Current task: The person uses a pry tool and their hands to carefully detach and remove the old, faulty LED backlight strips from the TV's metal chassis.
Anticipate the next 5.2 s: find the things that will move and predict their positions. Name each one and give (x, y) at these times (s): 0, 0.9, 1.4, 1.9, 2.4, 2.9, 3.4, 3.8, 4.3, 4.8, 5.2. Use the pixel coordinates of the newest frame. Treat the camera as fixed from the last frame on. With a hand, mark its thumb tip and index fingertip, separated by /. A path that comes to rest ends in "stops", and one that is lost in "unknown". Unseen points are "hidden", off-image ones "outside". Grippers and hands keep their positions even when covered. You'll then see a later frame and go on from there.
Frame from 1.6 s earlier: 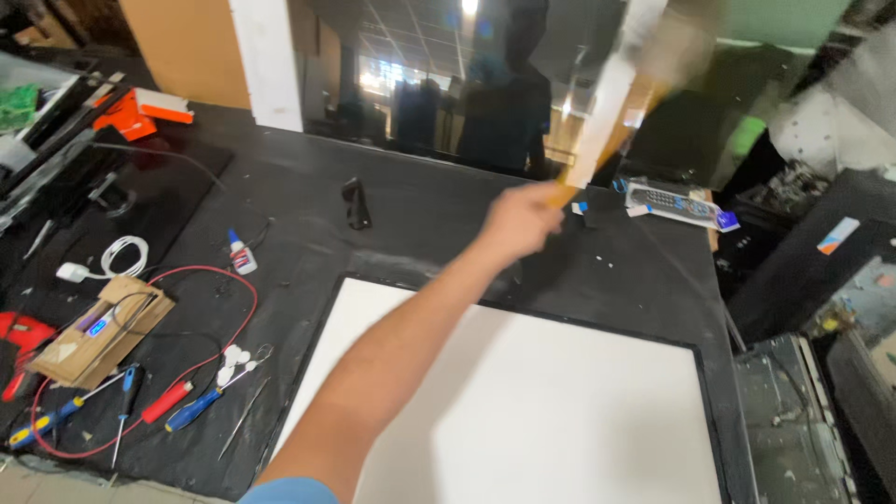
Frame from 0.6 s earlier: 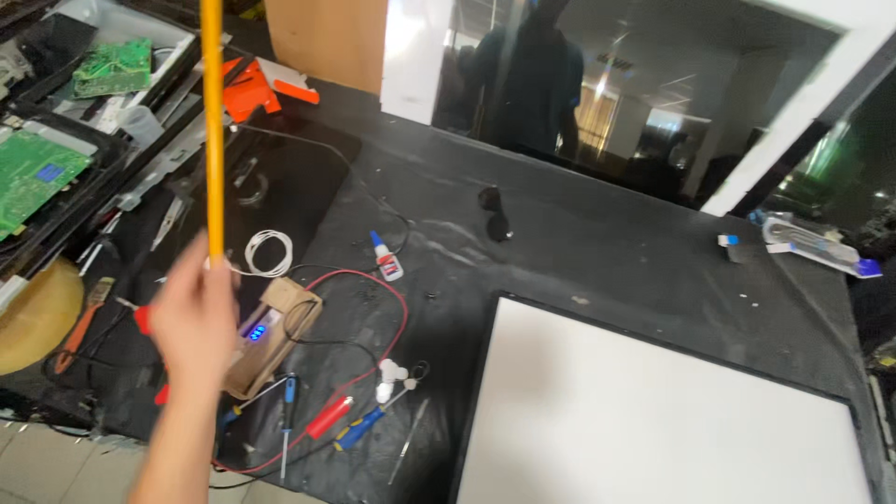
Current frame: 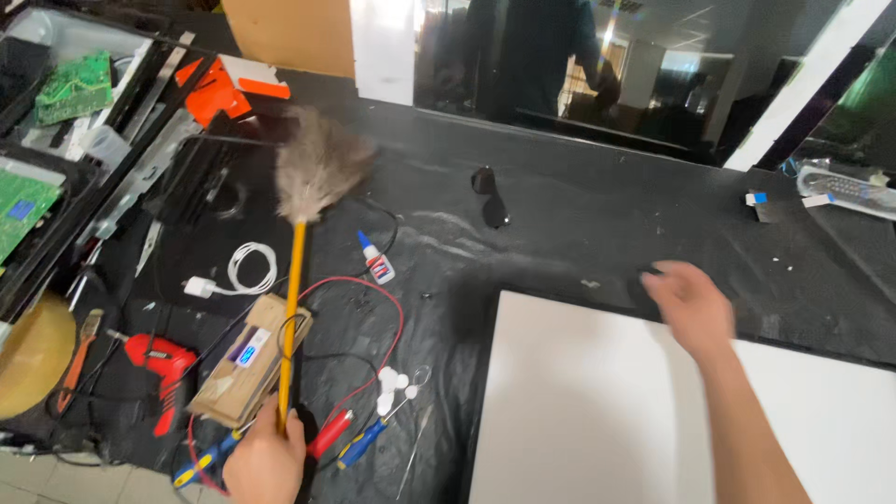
feather duster with yellow handle: (298, 252) (334, 218) stops
left hand: (293, 419)/(276, 398) (495, 103)/(487, 70) (492, 100)/(489, 87) (580, 94)/(568, 89) (636, 68)/(642, 50) (640, 68)/(644, 50) (645, 66)/(642, 50) (670, 60)/(665, 49) (670, 74)/(669, 57) (662, 72)/(665, 53) (631, 79)/(641, 38)
right hand: (648, 280)/(657, 271) (602, 234)/(621, 241) (602, 229)/(623, 241) (600, 224)/(621, 241) stops

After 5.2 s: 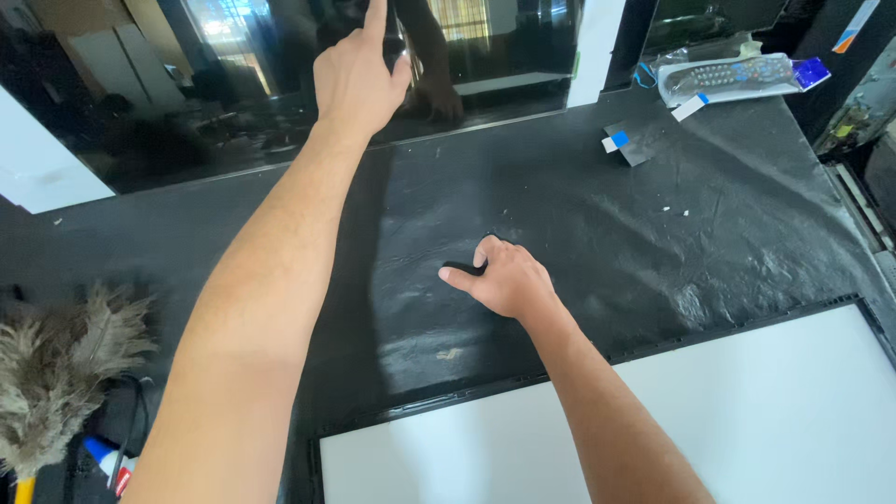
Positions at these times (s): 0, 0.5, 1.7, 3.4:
feather duster with yellow handle: (31, 454) (31, 454) (31, 454) (474, 193)
left hand: (405, 53)/outside (421, 81)/(420, 62) outside (441, 381)/(448, 356)
right hand: (446, 271)/(480, 266) (445, 268)/(480, 270) (599, 418)/(600, 404) unknown

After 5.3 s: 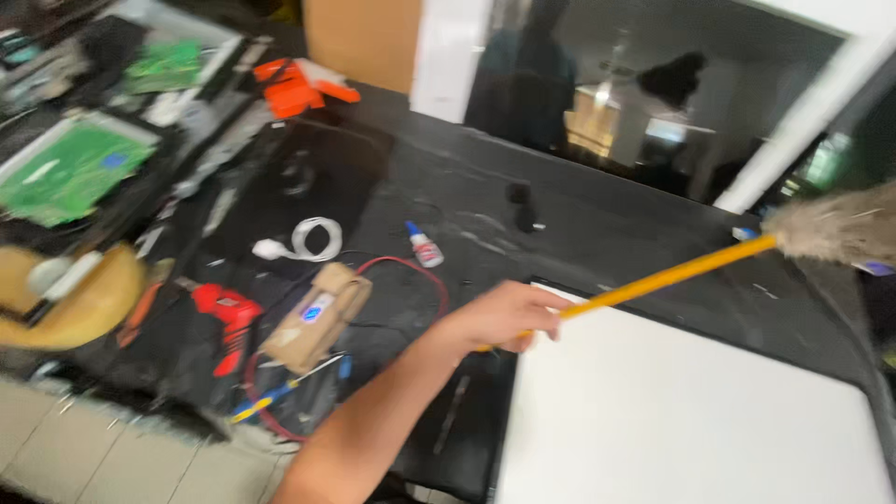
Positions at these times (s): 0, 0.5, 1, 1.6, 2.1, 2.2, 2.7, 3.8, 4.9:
feather duster with yellow handle: (714, 259) (217, 144) (183, 272) hidden hidden hidden hidden (189, 345) (189, 345)
white TV backlight panel with black frame: (686, 427) (686, 427) (686, 427) (705, 450) (682, 440) (682, 442) (704, 449) (693, 437) (673, 428)
left hand: (557, 321)/(569, 303) (192, 269)/(177, 250) (182, 287)/(167, 317) (495, 495)/(482, 489) outside/(466, 477) outside/(469, 482) outside (472, 480)/(473, 487) (460, 424)/(453, 407)

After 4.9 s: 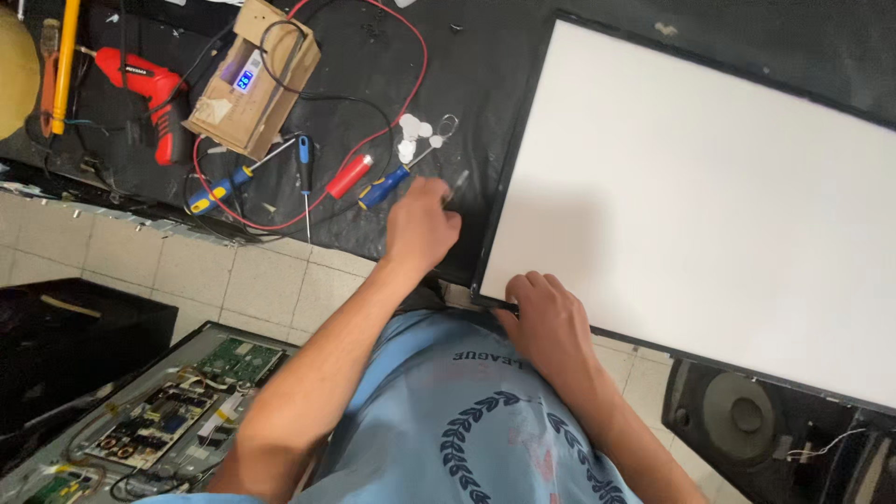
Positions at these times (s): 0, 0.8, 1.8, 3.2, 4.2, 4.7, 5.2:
thin metal pry tool: (449, 196) (450, 318) (461, 290) (468, 313) (470, 311) (467, 313) (464, 315)
left hand: (450, 214)/(443, 197) (455, 321)/(452, 321) (454, 299)/(451, 299) (451, 316)/(446, 330) (449, 311)/(445, 327) (470, 276)/(461, 297) (463, 319)/(464, 318)
right hand: (501, 317)/(513, 302) (506, 309)/(515, 299) (507, 307)/(516, 300) (493, 289)/(494, 294) (489, 285)/(488, 287) (493, 289)/(492, 291) (485, 306)/(490, 302)

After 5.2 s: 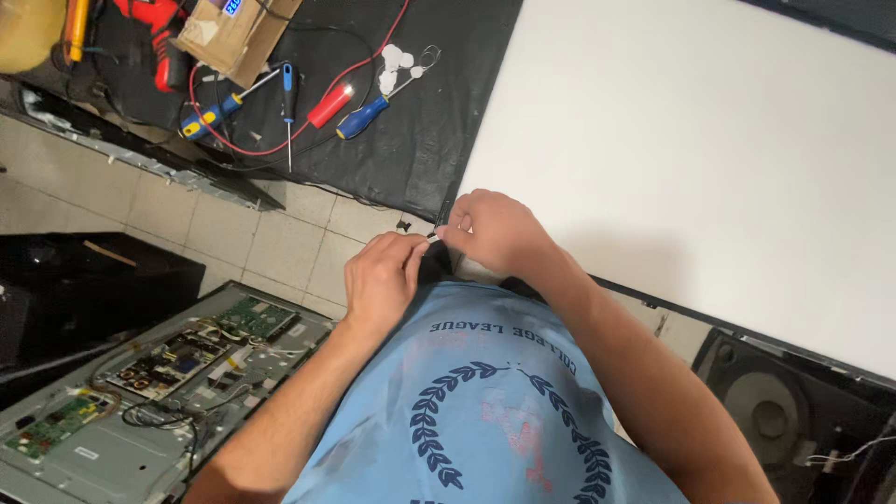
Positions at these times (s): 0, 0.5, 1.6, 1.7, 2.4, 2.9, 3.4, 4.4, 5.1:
white TV backlight panel with black frame: (693, 157) (693, 157) (714, 184) (715, 185) (706, 183) (704, 186) (699, 167) (695, 172) (711, 164)
thin metal pry tool: (424, 241) (431, 239) (447, 243) (448, 242) (452, 249) (457, 265) (463, 244) (470, 249) (406, 254)
left hand: (424, 246)/(426, 246) (427, 241)/(426, 244) (454, 247)/(455, 243) (455, 246)/(456, 243) (460, 247)/(462, 249) (455, 266)/(458, 263) (452, 252)/(454, 257) (458, 263)/(468, 256) (404, 262)/(410, 249)
right hand: (445, 231)/(454, 232) (450, 214)/(461, 229) (438, 240)/(452, 226) (437, 240)/(450, 228) (438, 247)/(457, 225) (442, 240)/(455, 226) (450, 223)/(452, 226) (450, 223)/(453, 233) (444, 198)/(457, 223)

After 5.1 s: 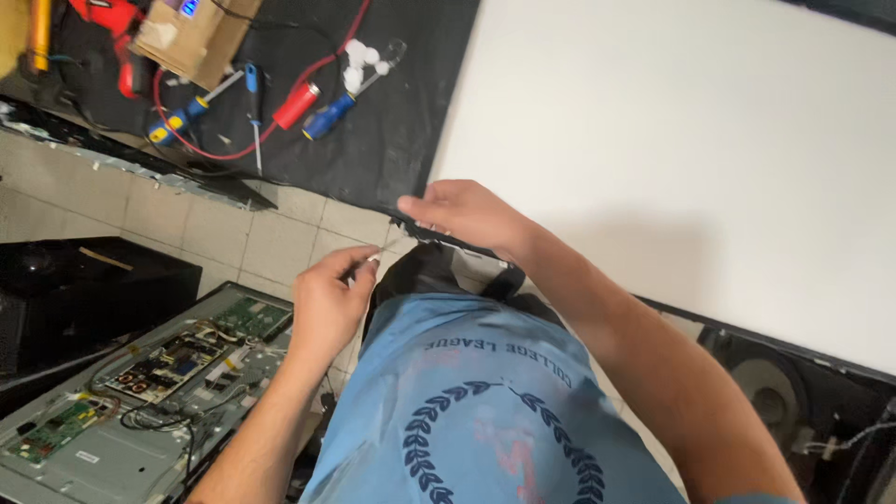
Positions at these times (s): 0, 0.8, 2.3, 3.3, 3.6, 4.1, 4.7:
white TV backlight panel with black frame: (679, 154) (682, 114) (704, 133) (713, 173) (707, 171) (714, 160) (737, 175)
thin metal pry tool: (372, 256) outside (390, 112) (383, 152) (457, 213) (599, 327) (655, 340)
left hand: (370, 265)/(377, 251) outside (440, 123)/(416, 152) (426, 154)/(408, 130) (405, 131)/(408, 154) (594, 333)/(591, 323) (645, 355)/(653, 353)
right hand: (403, 199)/(422, 223) outside/(496, 13) (494, 91)/(524, 115) (601, 302)/(631, 301) (609, 298)/(657, 297) (584, 295)/(615, 278) (597, 289)/(628, 290)

